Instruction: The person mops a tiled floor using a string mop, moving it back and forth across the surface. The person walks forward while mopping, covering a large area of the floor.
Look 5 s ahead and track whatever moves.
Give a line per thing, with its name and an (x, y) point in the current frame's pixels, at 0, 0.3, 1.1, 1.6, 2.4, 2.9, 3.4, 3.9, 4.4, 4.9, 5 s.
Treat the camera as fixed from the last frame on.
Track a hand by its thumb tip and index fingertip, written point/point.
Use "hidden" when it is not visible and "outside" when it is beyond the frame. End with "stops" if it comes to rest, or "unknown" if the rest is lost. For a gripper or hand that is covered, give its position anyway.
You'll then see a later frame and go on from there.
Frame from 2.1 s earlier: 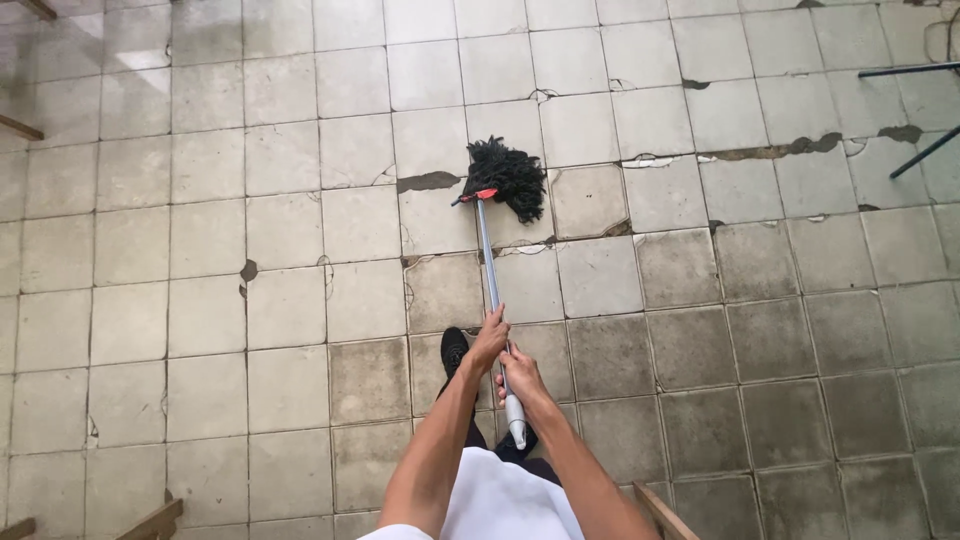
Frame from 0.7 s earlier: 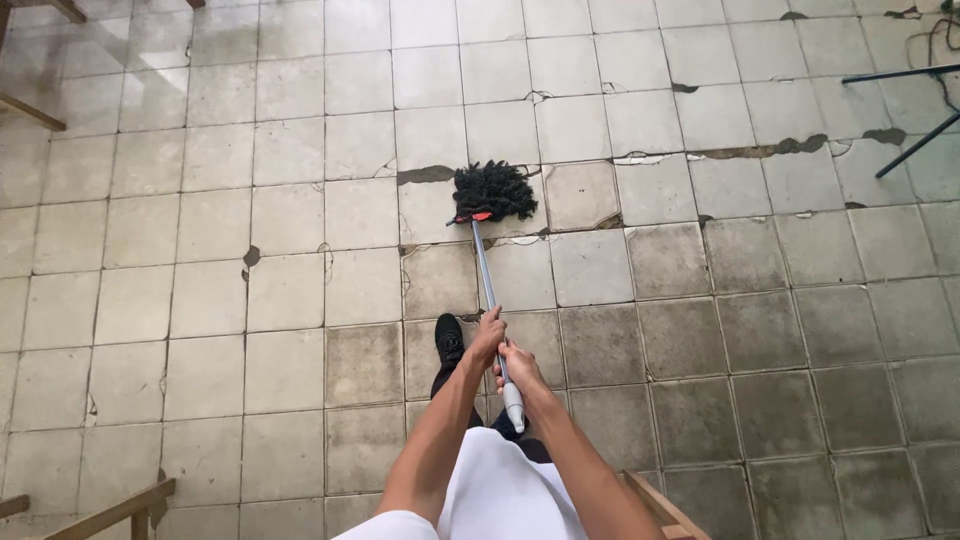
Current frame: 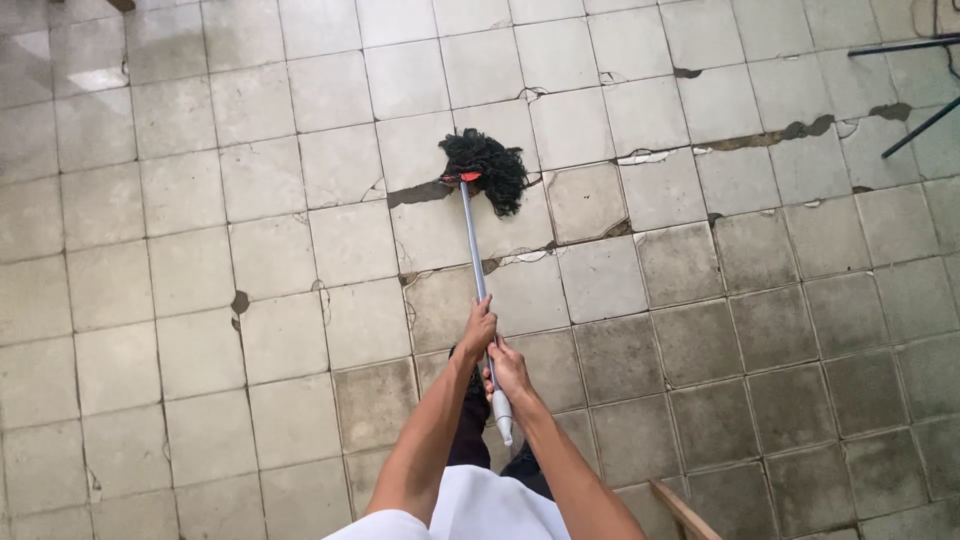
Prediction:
black string mop with grey handle: (475, 249) (457, 230) (398, 254) (367, 258) (228, 316) (185, 328) (137, 273) (143, 233) (185, 245) (239, 246) (249, 241)
left hand: (499, 309)/(496, 286) (472, 302)/(473, 277) (401, 324)/(408, 301) (354, 318)/(368, 300) (215, 367)/(242, 351) (168, 374)/(197, 361) (83, 307)/(123, 304) (84, 261)/(120, 261) (140, 268)/(170, 265) (197, 279)/(224, 274) (208, 276)/(234, 272)
right hand: (489, 345)/(489, 334) (459, 324)/(460, 321) (373, 344)/(386, 336) (316, 331)/(327, 327) (130, 379)/(156, 376) (63, 387)/(92, 384) (36, 303)/(64, 303) (36, 245)/(62, 250) (77, 255)/(100, 262) (129, 267)/(151, 274) (141, 263)/(162, 271)

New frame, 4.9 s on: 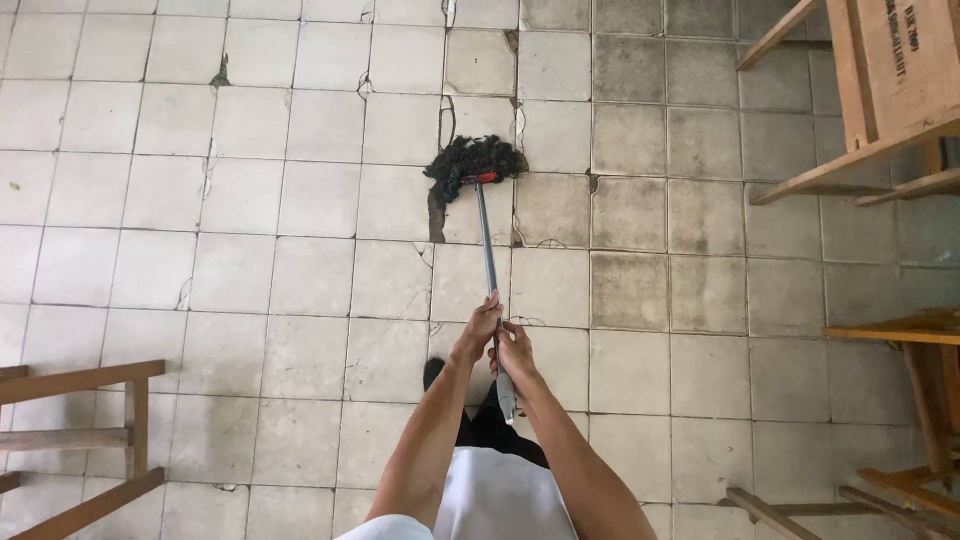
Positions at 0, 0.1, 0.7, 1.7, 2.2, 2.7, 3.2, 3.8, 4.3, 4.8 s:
black string mop with grey handle: (487, 243) (485, 232) (453, 127) outside outside outside outside outside outside outside
left hand: (502, 308)/(498, 292) (501, 297)/(497, 282) (469, 186)/(466, 175) (470, 39)/(469, 42) outside outside outside outside outside outside
right hand: (499, 327)/(501, 326) (497, 315)/(500, 315) (458, 197)/(463, 202) (466, 26)/(468, 40) outside outside outside outside outside outside

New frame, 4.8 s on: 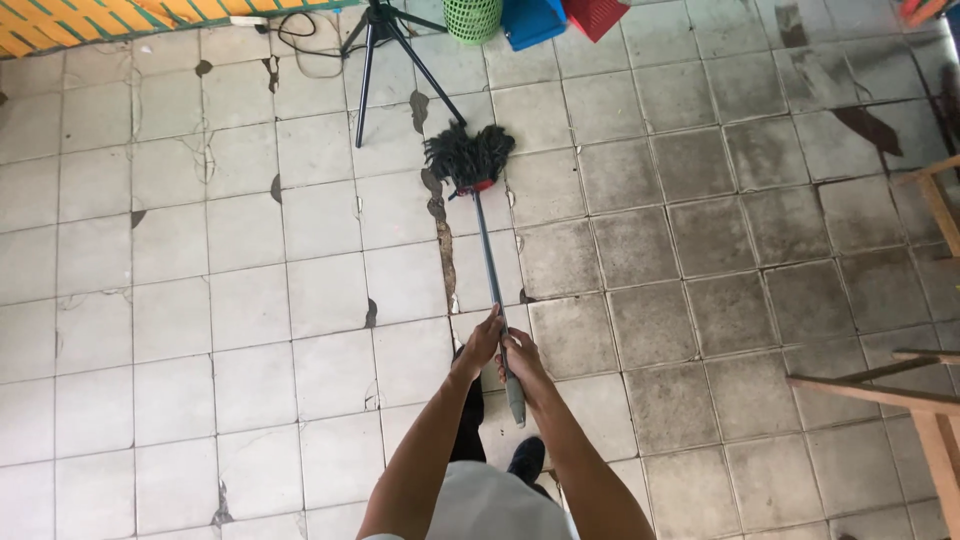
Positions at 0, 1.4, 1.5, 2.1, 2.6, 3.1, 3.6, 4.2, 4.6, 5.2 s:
black string mop with grey handle: (487, 249) (513, 317) (521, 308) (564, 274) (558, 328) (568, 328) (544, 306) (533, 188) (530, 199) (557, 298)
left hand: (503, 323)/(503, 307) (545, 365)/(539, 359) (551, 357)/(538, 341) (575, 353)/(566, 328) (566, 388)/(565, 395) (575, 391)/(567, 393) (560, 358)/(559, 348) (550, 264)/(548, 253) (551, 280)/(550, 266) (580, 371)/(579, 362)
right hand: (504, 334)/(508, 331) (527, 425)/(541, 429) (535, 419)/(545, 422) (571, 418)/(585, 392) (564, 428)/(576, 423) (565, 434)/(575, 426) (556, 397)/(556, 381) (544, 280)/(546, 276) (540, 302)/(546, 291) (581, 415)/(586, 397)

